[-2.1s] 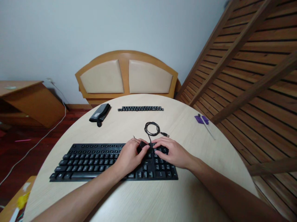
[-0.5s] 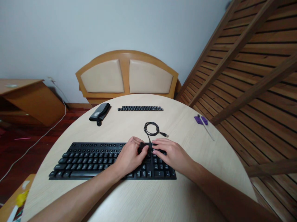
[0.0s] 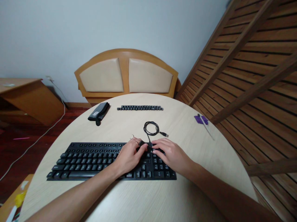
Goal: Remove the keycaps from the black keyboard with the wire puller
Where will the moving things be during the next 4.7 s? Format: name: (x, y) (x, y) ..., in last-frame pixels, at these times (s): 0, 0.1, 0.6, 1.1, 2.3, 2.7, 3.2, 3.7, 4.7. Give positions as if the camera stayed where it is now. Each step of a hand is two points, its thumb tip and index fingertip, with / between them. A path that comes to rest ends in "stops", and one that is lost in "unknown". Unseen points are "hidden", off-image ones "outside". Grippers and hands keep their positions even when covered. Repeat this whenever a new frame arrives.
black keycap: hidden hidden (154, 145) (169, 129) (164, 108) stops
left hand: (147, 144)/(146, 152) (147, 144)/(146, 152) (144, 138)/(144, 147) (146, 141)/(145, 149) (145, 141)/(145, 148) (145, 141)/(145, 148) (146, 141)/(145, 148) (146, 141)/(145, 148) (145, 144)/(146, 140)
right hand: (154, 151)/(151, 149) (154, 151)/(151, 149) (156, 146)/(155, 144) (170, 130)/(169, 128) (166, 111)/(165, 108) (165, 110)/(164, 108) (168, 119)/(168, 108) (162, 174)/(153, 141) (155, 169)/(148, 144)

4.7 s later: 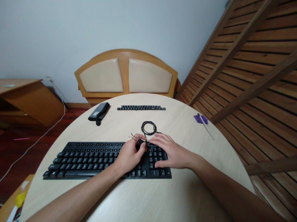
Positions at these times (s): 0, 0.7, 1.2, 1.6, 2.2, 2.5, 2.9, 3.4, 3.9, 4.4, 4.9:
black keycap: hidden hidden hidden hidden hidden hidden hidden (153, 148) (165, 129) (169, 121) (168, 109)
left hand: (145, 144)/(146, 139) (147, 144)/(147, 143) (147, 143)/(146, 147) (147, 142)/(146, 151) (146, 141)/(145, 152) (146, 141)/(144, 152) (146, 141)/(145, 151) (145, 140)/(145, 149) (146, 140)/(145, 148) (147, 142)/(146, 150) (148, 142)/(146, 150)
right hand: (155, 168)/(148, 143) (155, 154)/(151, 148) (155, 152)/(152, 148) (154, 151)/(151, 148) (155, 150)/(152, 148) (155, 150)/(151, 148) (155, 150)/(151, 148) (156, 149)/(152, 146) (167, 131)/(165, 129) (171, 123)/(169, 121) (169, 111)/(168, 109)

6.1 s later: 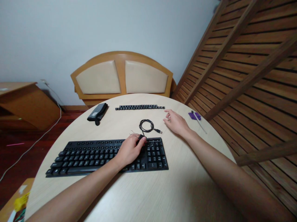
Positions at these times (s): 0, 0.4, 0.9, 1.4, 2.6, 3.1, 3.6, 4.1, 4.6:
left hand: (146, 138)/(145, 146) (145, 138)/(146, 144) (145, 139)/(146, 144) (145, 139)/(147, 140) (149, 135)/(152, 136) (148, 135)/(148, 133) (147, 137)/(145, 132) (148, 137)/(146, 133) (149, 138)/(147, 133)
right hand: (164, 120)/(164, 112) (154, 148)/(151, 139) (154, 154)/(150, 139) (154, 155)/(151, 140) (156, 151)/(150, 139) (156, 152)/(151, 138) (157, 151)/(153, 142) (158, 148)/(155, 143) (158, 146)/(156, 144)

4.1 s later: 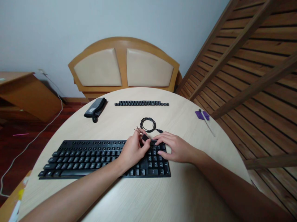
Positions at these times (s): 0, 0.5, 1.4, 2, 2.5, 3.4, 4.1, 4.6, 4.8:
black keycap: hidden hidden hidden (157, 144) (172, 123) (171, 104) stops
left hand: (149, 140)/(146, 134) (150, 140)/(148, 135) (152, 142)/(148, 152) (150, 137)/(149, 148) stops
right hand: (160, 153)/(156, 147) (159, 150)/(157, 147) (158, 148)/(156, 147) (160, 147)/(156, 145) (172, 124)/(171, 123) (171, 106)/(171, 103) (170, 115)/(175, 102) (165, 148)/(161, 146) (166, 150)/(161, 146)

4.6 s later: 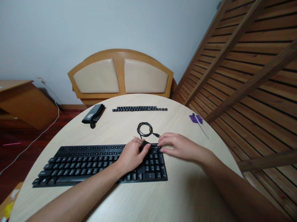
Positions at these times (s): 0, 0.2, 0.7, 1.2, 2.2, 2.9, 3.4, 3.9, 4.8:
black keycap: hidden hidden hidden hidden (161, 148) (172, 114) (170, 109) (168, 109) (167, 109)
right hand: (161, 151)/(158, 149) (162, 153)/(158, 149) (161, 154)/(158, 150) (160, 154)/(157, 151) (162, 151)/(160, 149) (172, 116)/(172, 114) (169, 110)/(169, 108) (168, 110)/(168, 108) (166, 115)/(174, 102)

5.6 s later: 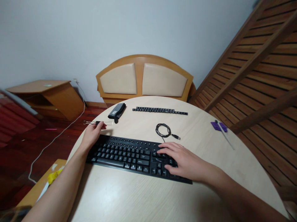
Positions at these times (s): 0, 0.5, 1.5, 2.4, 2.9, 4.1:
black keyboard: (135, 157) (163, 162) (171, 161) (181, 162) stops
wire keycap puller: (98, 123) (126, 131) (123, 130) (129, 135) (133, 134) (132, 136)
left hand: (104, 121)/(106, 127) (130, 131)/(129, 138) (128, 131)/(126, 139) (132, 140)/(128, 145) (129, 152)/(131, 144) (129, 151)/(131, 147)
right hand: (167, 166)/(157, 153) (185, 152)/(180, 146) (156, 177)/(149, 150) (127, 140)/(124, 131) (128, 136)/(130, 134) (128, 139)/(130, 137)

